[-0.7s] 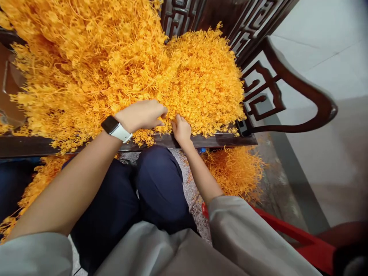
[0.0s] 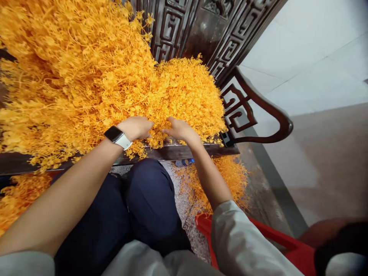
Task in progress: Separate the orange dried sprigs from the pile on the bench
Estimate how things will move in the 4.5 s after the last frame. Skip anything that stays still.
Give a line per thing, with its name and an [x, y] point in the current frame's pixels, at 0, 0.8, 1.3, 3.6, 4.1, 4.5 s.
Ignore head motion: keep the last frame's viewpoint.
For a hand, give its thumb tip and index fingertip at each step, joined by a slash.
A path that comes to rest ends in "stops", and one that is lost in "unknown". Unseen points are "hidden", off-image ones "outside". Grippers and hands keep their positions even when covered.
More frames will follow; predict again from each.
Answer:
orange dried sprig: [160, 130] [183, 87] [187, 69] [165, 137] [164, 129] [174, 117]
left hand: [150, 135]/[149, 130] [158, 118]/[156, 117] [154, 105]/[151, 80] [167, 97]/[167, 89] unknown
right hand: [163, 130]/[168, 124] [213, 44]/[204, 59] [247, 40]/[224, 48] [170, 137]/[175, 148] [189, 118]/[182, 142] [201, 79]/[194, 99]

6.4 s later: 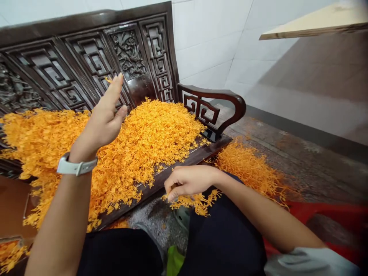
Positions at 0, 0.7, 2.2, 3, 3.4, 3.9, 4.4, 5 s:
orange dried sprig: [193, 201] [163, 165] [134, 162] [90, 180] [115, 175] [118, 171] [112, 165] [121, 160]
left hand: [129, 115]/[129, 90] [160, 151]/[154, 143] [129, 152]/[128, 156] [85, 155]/[86, 163] [108, 153]/[112, 162] [112, 148]/[114, 154] [99, 138]/[106, 145] [111, 133]/[115, 142]
right hand: [166, 204]/[174, 202] [158, 149]/[159, 143] [129, 148]/[138, 149] [162, 200]/[171, 203] [132, 134]/[132, 139] [120, 203]/[133, 198] [119, 150]/[123, 152] [140, 128]/[140, 128]

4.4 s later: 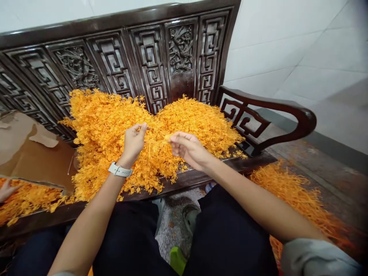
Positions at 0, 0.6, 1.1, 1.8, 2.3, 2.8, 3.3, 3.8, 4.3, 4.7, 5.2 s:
orange dried sprig: [154, 150] [162, 147] [160, 142] [163, 143] [182, 150] [181, 151] [164, 139] [172, 144] [174, 146] [182, 150] [180, 142]
left hand: [146, 122]/[148, 130] [160, 119]/[158, 129] [160, 119]/[159, 128] [162, 120]/[162, 127] [180, 118]/[177, 124] [195, 125]/[184, 129] [167, 113]/[163, 118] [163, 102]/[164, 113] [169, 105]/[168, 116] [192, 145]/[183, 144] [174, 137]/[167, 141]
right hand: [170, 138]/[171, 140] [191, 121]/[186, 120] [178, 196]/[183, 200] [229, 250]/[228, 241] [188, 131]/[189, 130] [189, 136]/[191, 139] [220, 210]/[231, 214] [195, 126]/[189, 118] [184, 137]/[185, 139] [202, 130]/[201, 132] [200, 129]/[199, 123]

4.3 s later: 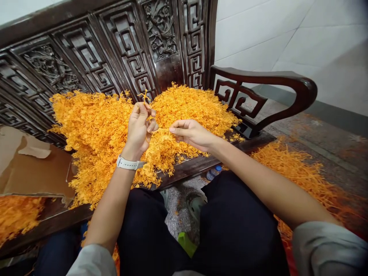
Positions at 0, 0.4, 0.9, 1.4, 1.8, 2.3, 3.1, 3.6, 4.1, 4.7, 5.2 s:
orange dried sprig: [159, 142] [166, 145] [165, 137] [129, 121] [146, 141] [160, 139] [165, 137] [135, 137] [149, 133] [128, 142] [145, 137]
left hand: [146, 98]/[148, 111] [177, 138]/[170, 138] [158, 132]/[151, 138] [116, 107]/[115, 119] [138, 114]/[138, 122] [159, 122]/[156, 129] [160, 119]/[160, 125] [130, 120]/[129, 121] [135, 107]/[140, 118] [122, 124]/[124, 130] [135, 118]/[139, 131]
right hand: [168, 131]/[171, 132] [182, 121]/[185, 123] [182, 120]/[183, 113] [185, 149]/[176, 138] [192, 103]/[183, 105] [169, 117]/[172, 128] [177, 98]/[175, 110] [181, 248]/[179, 224] [156, 111]/[157, 114] [173, 226]/[177, 216] [158, 133]/[158, 132]

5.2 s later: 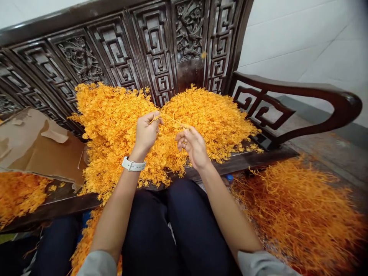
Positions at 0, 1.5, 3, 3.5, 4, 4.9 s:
orange dried sprig: [168, 134] [168, 141] [182, 140] [181, 145] [164, 134] [180, 150]
left hand: [160, 115]/[163, 128] [158, 113]/[160, 125] [168, 115]/[175, 126] [168, 120]/[171, 127] [156, 116]/[156, 122] [174, 107]/[178, 124]
right hand: [183, 132]/[181, 131] [187, 223]/[183, 234] [183, 150]/[186, 130] [199, 156]/[192, 164] [219, 253]/[208, 223] [186, 151]/[186, 157]

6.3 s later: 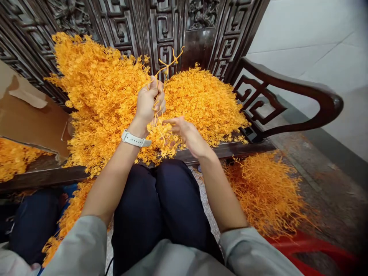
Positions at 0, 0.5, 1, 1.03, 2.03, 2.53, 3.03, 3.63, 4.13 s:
orange dried sprig: [161, 123] [163, 123] [154, 111] [155, 111] [158, 113] [166, 121] [142, 120] [173, 103] [183, 112]
left hand: [151, 70]/[160, 92] [135, 69]/[149, 92] [135, 70]/[148, 87] [136, 71]/[149, 87] [144, 69]/[154, 88] [150, 68]/[159, 89] [118, 78]/[129, 93] [145, 71]/[158, 82] [171, 81]/[172, 103]
right hand: [178, 118]/[163, 128] [189, 159]/[186, 169] [251, 116]/[210, 128] [233, 106]/[206, 119] [167, 132]/[168, 134] [201, 175]/[208, 173] unknown

